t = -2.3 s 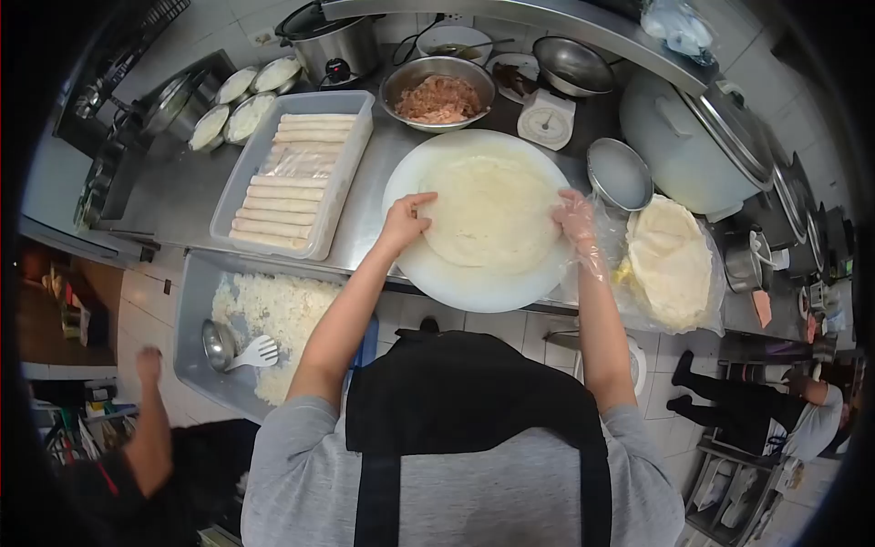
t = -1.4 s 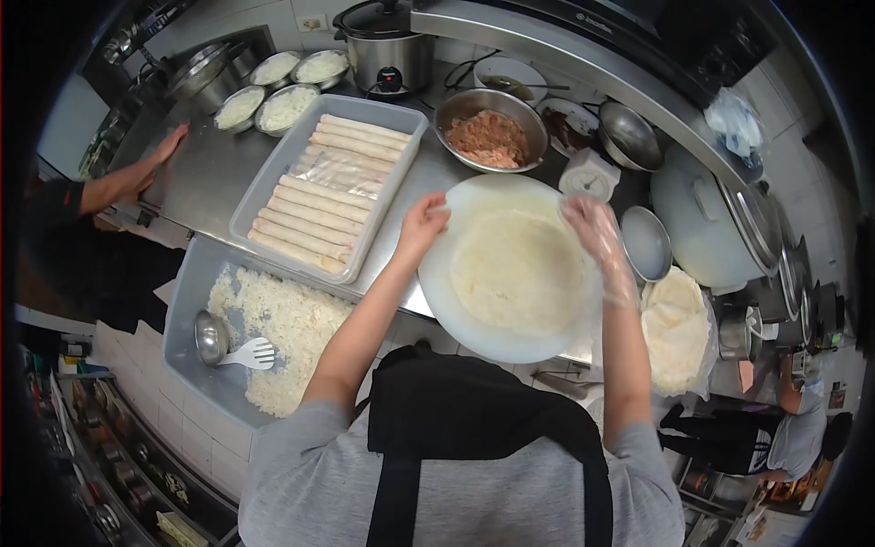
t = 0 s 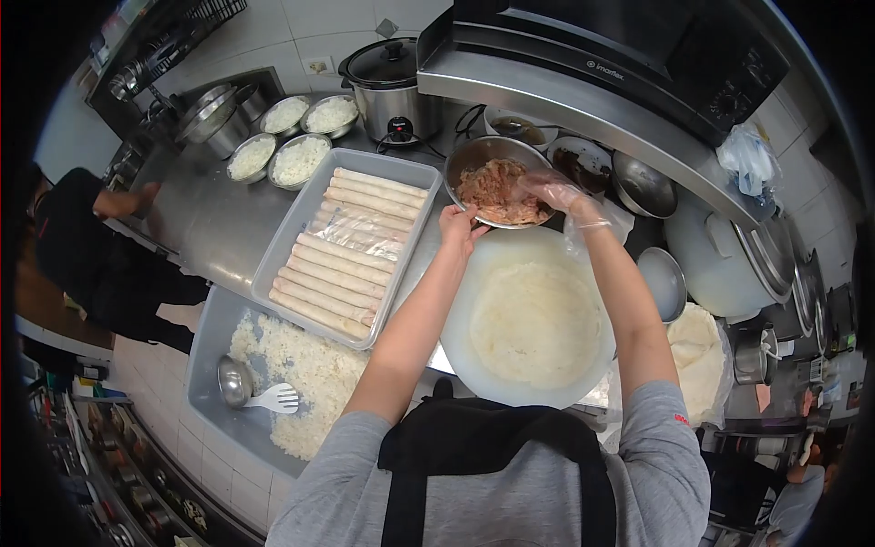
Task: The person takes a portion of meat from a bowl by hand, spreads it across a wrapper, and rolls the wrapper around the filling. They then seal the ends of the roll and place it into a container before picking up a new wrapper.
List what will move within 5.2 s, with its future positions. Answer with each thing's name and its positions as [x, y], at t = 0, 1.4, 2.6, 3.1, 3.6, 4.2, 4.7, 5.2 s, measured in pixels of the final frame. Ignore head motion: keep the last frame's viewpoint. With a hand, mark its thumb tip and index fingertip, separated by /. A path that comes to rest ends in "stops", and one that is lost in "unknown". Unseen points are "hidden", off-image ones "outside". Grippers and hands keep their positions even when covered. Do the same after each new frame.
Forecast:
portion of ground meat: hidden hidden hidden hidden [546, 182] [633, 167] [645, 183] [639, 194]
left hand: [475, 206]/[466, 208] [476, 204]/[466, 205] [474, 205]/[465, 206] [475, 207]/[467, 206] [473, 205]/[465, 206] [464, 286]/[462, 280] [450, 321]/[447, 313] [449, 320]/[448, 313]
right hand: [518, 186]/[514, 193] [509, 210]/[520, 198] [504, 194]/[516, 190] [518, 215]/[522, 204] [543, 198]/[540, 196] [627, 145]/[621, 145] [636, 191]/[631, 181] [654, 169]/[652, 160]

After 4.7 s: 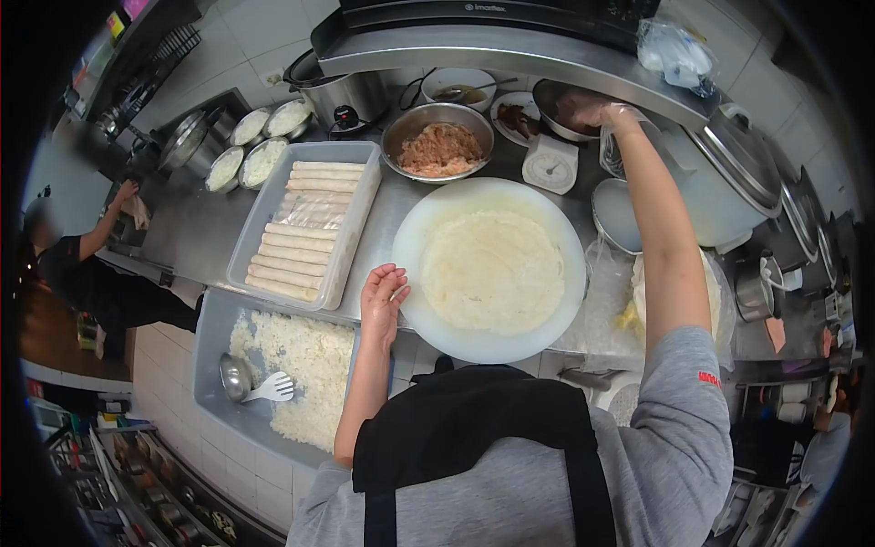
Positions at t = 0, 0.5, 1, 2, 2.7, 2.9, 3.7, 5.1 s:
left hand: [392, 273]/[391, 267] [393, 273]/[393, 267] [370, 287]/[370, 282] [382, 302]/[383, 296] [427, 241]/[428, 234] [499, 146]/[494, 137] [360, 299]/[364, 290] [421, 278]/[428, 267]
right hand: [569, 120]/[565, 112] [581, 93]/[579, 85] [449, 160]/[448, 161] [555, 101]/[554, 88] [610, 100]/[604, 104] [613, 121]/[607, 122] [457, 171]/[469, 161] [570, 96]/[578, 99]

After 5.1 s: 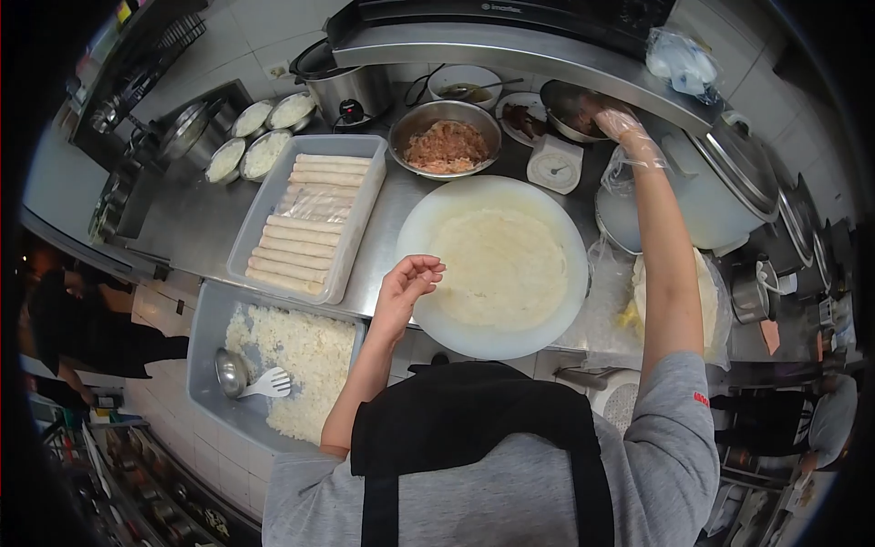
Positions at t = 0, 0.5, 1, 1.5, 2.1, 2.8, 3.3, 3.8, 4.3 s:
small steel weighing bowl: [571, 111] [571, 111] [576, 116] [585, 121] [589, 111] stops
portion of ground meat: [584, 120] [584, 120] [579, 127] [573, 118] [658, 215] [504, 270] [506, 276] [494, 276] [493, 272]
left hand: [430, 272]/[437, 261] [477, 210]/[481, 201] [554, 114]/[542, 94] [548, 136]/[538, 104] [565, 115]/[547, 92] [461, 303]/[463, 285] [473, 317]/[467, 288] [472, 301]/[458, 263] [488, 288]/[478, 229]
right hand: [578, 98]/[585, 102] [602, 99]/[603, 92] [591, 129]/[594, 118] [560, 136]/[562, 132] [673, 204]/[662, 187] [520, 218]/[513, 219] [508, 288]/[497, 265] [493, 292]/[484, 251] [489, 283]/[486, 259]

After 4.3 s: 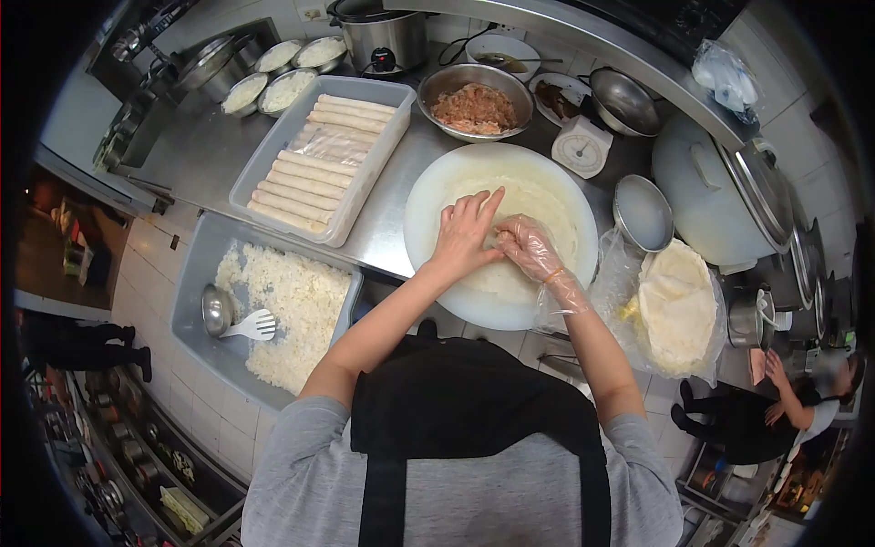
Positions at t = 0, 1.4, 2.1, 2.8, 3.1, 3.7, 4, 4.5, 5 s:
portion of ground meat: [506, 238] [508, 237] [500, 236] [486, 231] [482, 226] [476, 229] [471, 225] [459, 221] [446, 218]
left hand: [497, 254]/[498, 191] [563, 280]/[592, 224] [481, 306]/[497, 281] [463, 261]/[461, 230] [458, 260]/[453, 226] [457, 264]/[447, 224] [457, 264]/[447, 224] [454, 253]/[442, 199] [454, 255]/[436, 194]
right hand: [499, 249]/[500, 225] [637, 203]/[598, 182] [503, 257]/[498, 219] [486, 244]/[486, 211] [502, 268]/[493, 224] [482, 247]/[494, 229] [475, 242]/[487, 228] [463, 236]/[471, 210] [457, 242]/[454, 217]

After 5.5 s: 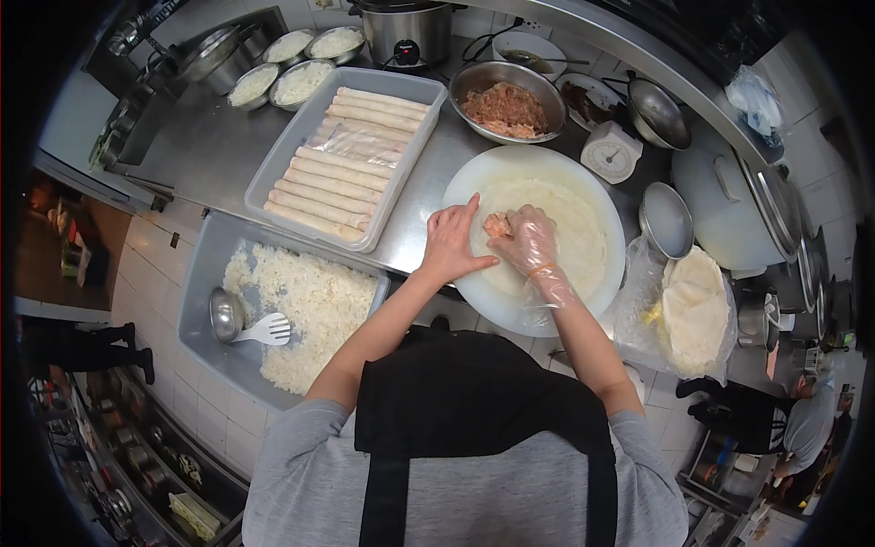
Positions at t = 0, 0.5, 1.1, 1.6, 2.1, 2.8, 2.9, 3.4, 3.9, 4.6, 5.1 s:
portion of ground meat: [499, 226] [499, 226] [499, 227] [538, 246] [509, 231] [517, 235] stops
right hand: [496, 237]/[508, 229] [498, 238]/[507, 219] [504, 240]/[508, 231] [482, 229]/[488, 222] [518, 251]/[524, 233] [530, 257]/[538, 236] [529, 253]/[538, 234] [536, 252]/[540, 231] [530, 252]/[535, 237] [546, 256]/[550, 236] [545, 260]/[548, 236]

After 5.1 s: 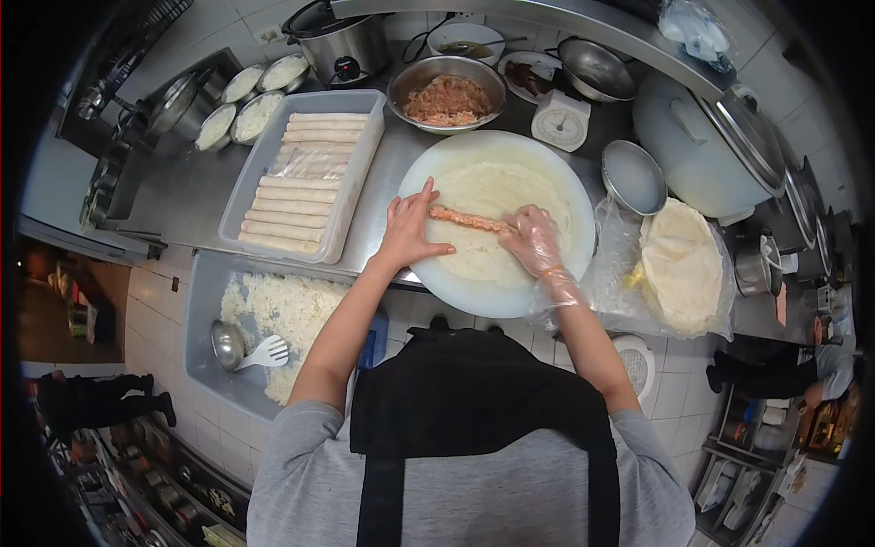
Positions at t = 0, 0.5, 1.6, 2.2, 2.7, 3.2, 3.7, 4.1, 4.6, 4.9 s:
portion of ground meat: [473, 220] [479, 222] [476, 221] [485, 223] [489, 224] [494, 225] [479, 223] [471, 221] [506, 230] [504, 228]
right hand: [505, 240]/[504, 215] [511, 242]/[514, 224] [518, 238]/[516, 220] [525, 243]/[530, 225] [543, 240]/[542, 221] [544, 247]/[550, 228] [494, 235]/[490, 216] [466, 227]/[465, 211] [442, 224]/[446, 210] [438, 222]/[445, 213]

